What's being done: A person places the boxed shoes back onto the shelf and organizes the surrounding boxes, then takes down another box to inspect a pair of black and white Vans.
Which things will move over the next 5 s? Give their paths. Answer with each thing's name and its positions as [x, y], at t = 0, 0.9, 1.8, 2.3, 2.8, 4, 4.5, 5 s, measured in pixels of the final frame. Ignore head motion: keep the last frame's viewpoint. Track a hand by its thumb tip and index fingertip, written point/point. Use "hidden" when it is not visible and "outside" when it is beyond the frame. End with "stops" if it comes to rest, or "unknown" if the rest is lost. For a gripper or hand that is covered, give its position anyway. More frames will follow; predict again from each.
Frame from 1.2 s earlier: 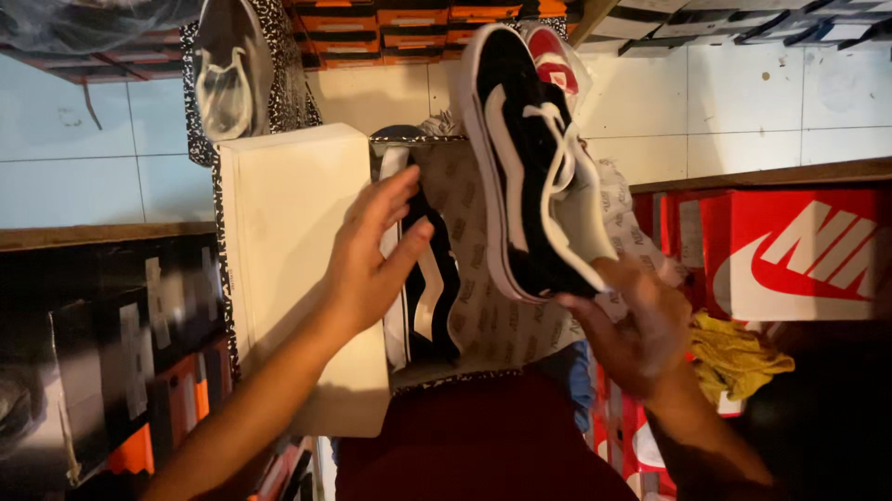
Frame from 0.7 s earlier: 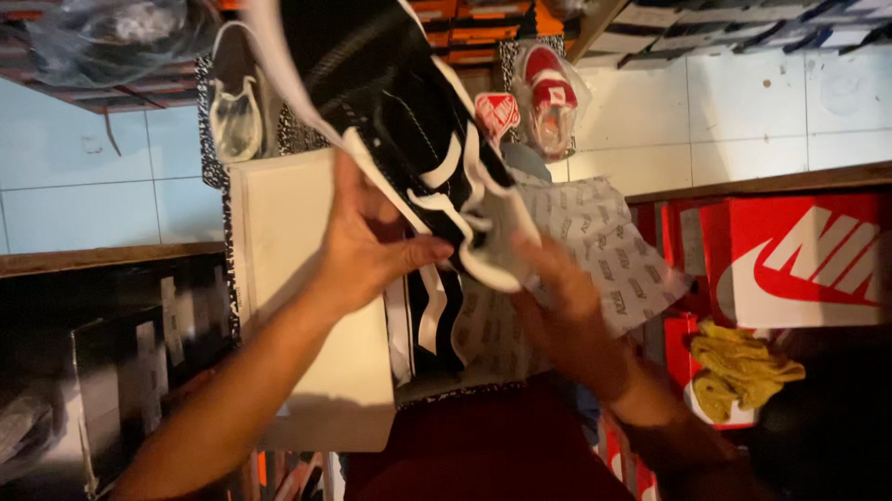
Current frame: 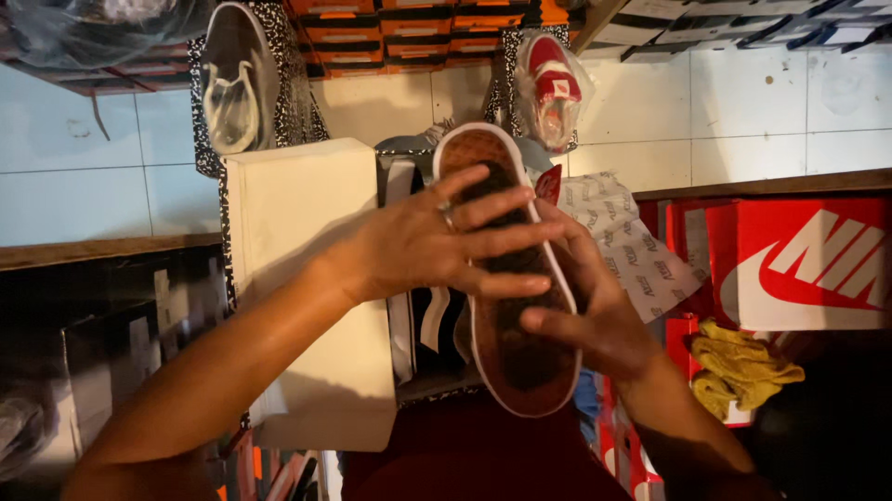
black and white Vans sneaker: [507, 271] [480, 271] [490, 249] [474, 237] [484, 250] [477, 300] [488, 281] hidden
Vans-printed tissue paper: [620, 244] [620, 244] [620, 244] [620, 244] [620, 244] [577, 250] [666, 295] [412, 360]
left hand: [520, 255]/[548, 259] [497, 215]/[475, 148] [501, 247]/[513, 132] [469, 251]/[452, 178] [475, 255]/[456, 187] [511, 447]/[526, 397] [525, 406]/[539, 403] outside
right hand: [535, 328]/[543, 215] [537, 325]/[531, 265] [523, 297]/[521, 264] [475, 315]/[484, 264] [525, 375]/[511, 315] [612, 288]/[601, 278] [719, 360]/[738, 329] [412, 405]/[366, 377]

